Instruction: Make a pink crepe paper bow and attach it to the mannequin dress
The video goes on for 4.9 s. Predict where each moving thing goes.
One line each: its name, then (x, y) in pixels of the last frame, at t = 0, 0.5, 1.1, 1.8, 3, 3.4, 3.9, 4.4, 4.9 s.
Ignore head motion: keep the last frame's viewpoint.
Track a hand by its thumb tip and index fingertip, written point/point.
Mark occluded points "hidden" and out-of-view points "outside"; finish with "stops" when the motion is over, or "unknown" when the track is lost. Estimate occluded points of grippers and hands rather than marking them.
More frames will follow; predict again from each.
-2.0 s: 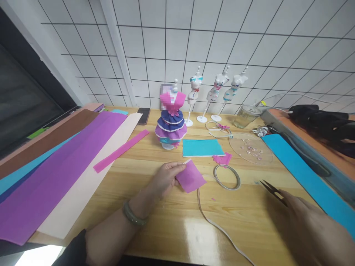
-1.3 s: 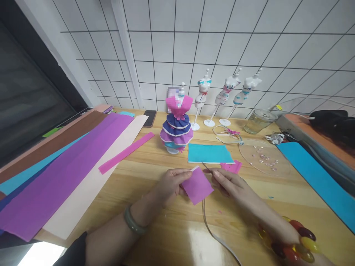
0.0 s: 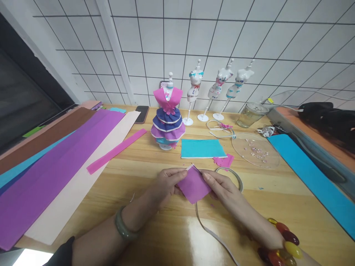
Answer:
small purple crepe paper square with white edge: (194, 185) (194, 186) (194, 185) (194, 181) (194, 173) stops
yellow and black thread snips: (205, 176) (205, 176) (205, 175) (217, 171) (256, 165) (255, 178) hidden hidden hidden
left hand: (188, 172)/(194, 174) (189, 172)/(194, 176) (189, 171)/(195, 175) (189, 173)/(194, 174) (188, 171)/(187, 175) stops
right hand: (203, 175)/(205, 189) (202, 174)/(205, 189) (204, 173)/(196, 168) (203, 176)/(201, 162) (247, 162)/(250, 167) (249, 173)/(249, 173) (243, 158)/(242, 154) (236, 155)/(237, 146) (234, 152)/(238, 144)

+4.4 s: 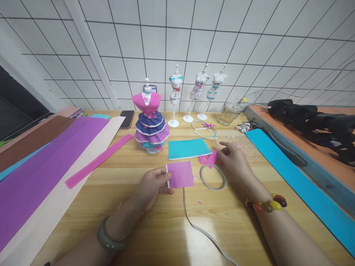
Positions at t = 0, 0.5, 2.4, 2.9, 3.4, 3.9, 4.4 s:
small purple crepe paper square with white edge: (180, 175) (180, 175) (174, 180) (168, 179) (171, 182) stops
yellow and black thread snips: hidden hidden hidden (205, 170) (188, 178) (188, 179) (231, 165)
left hand: (174, 173)/(174, 177) (174, 173)/(173, 178) (175, 175)/(172, 178) (173, 176)/(166, 176) (176, 181)/(172, 175) (177, 183)/(174, 180) (175, 177)/(176, 176)

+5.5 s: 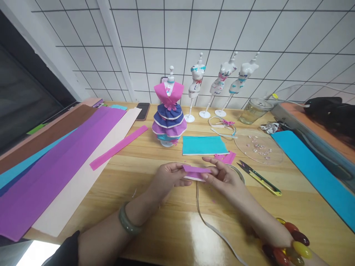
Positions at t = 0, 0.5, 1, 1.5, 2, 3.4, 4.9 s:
small purple crepe paper square with white edge: (196, 173) (192, 179) (188, 173) (188, 173) (176, 170) (163, 174) (163, 174)
pink crepe paper strip: (119, 147) (119, 147) (119, 147) (119, 147) (119, 147) (119, 147) (153, 207)
left hand: (192, 170)/(192, 169) (196, 174)/(197, 175) (190, 167)/(195, 166) (196, 179)/(197, 174) (178, 169)/(177, 160) (140, 177)/(145, 171) (130, 207)/(141, 209)
right hand: (203, 173)/(203, 159) (199, 178)/(197, 166) (200, 183)/(197, 165) (200, 185)/(196, 177) (202, 181)/(196, 176) (245, 157)/(238, 149) (176, 207)/(180, 220)

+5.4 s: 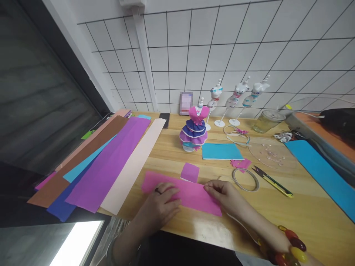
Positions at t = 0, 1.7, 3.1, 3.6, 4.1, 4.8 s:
small purple crepe paper square with white edge: (190, 173) (190, 173) (188, 194) (193, 187) (194, 183) (197, 181)
yellow and black thread snips: (273, 182) hidden (279, 186) stops
pink crepe paper strip: (183, 194) (168, 186) (149, 174) stops
left hand: (178, 207)/(180, 205) (179, 169)/(178, 168) (191, 176)/(199, 175) (201, 185)/(197, 185) (187, 179)/(188, 173) (190, 181)/(198, 175)

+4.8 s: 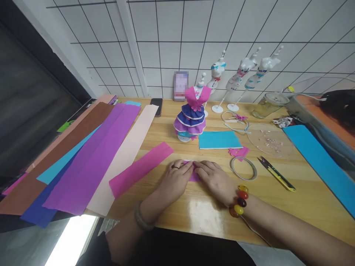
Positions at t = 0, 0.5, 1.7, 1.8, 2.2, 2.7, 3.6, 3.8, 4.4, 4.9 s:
yellow and black thread snips: (277, 174) (277, 174) (277, 174) (277, 174) (277, 174) (277, 174) (275, 170) (282, 173) (228, 197) (221, 195)
pink crepe paper strip: (141, 169) (141, 169) (147, 164) (146, 165) (150, 174) (178, 214) (169, 195) (168, 191) (187, 197) (190, 198)
left hand: (187, 174)/(196, 167) (189, 175)/(191, 164) (151, 159)/(146, 159) (151, 160)/(146, 161) (156, 167)/(152, 166) (179, 214)/(181, 201) unknown
right hand: (200, 176)/(195, 172) (200, 174)/(195, 171) (205, 168)/(198, 166) (207, 168)/(201, 166) (219, 178)/(214, 174) (213, 218)/(199, 205) (284, 183)/(275, 178) (292, 183)/(283, 176) (237, 202)/(223, 198) (226, 200)/(214, 201)

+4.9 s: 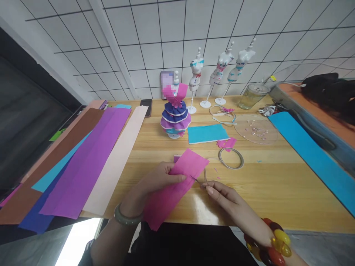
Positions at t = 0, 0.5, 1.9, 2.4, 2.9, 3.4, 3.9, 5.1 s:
yellow and black thread snips: (204, 185) (199, 184) (197, 183) (197, 183) (197, 185) (196, 186) (196, 186) (192, 187)
pink crepe paper strip: (174, 189) (173, 190) (174, 194) (175, 195) (175, 198) (174, 201) (175, 201) hidden
left hand: (188, 178)/(189, 181) (188, 182)/(190, 179) (191, 182)/(195, 182) (192, 183)/(196, 183) (193, 185)/(198, 187) (193, 188)/(200, 189) (194, 188)/(197, 192) unknown
right hand: (207, 187)/(198, 191) (202, 185)/(191, 183) (200, 186)/(194, 190) (201, 187)/(192, 185) (200, 188)/(191, 185) (199, 189)/(191, 186) (200, 188)/(191, 188) (197, 191)/(189, 191)

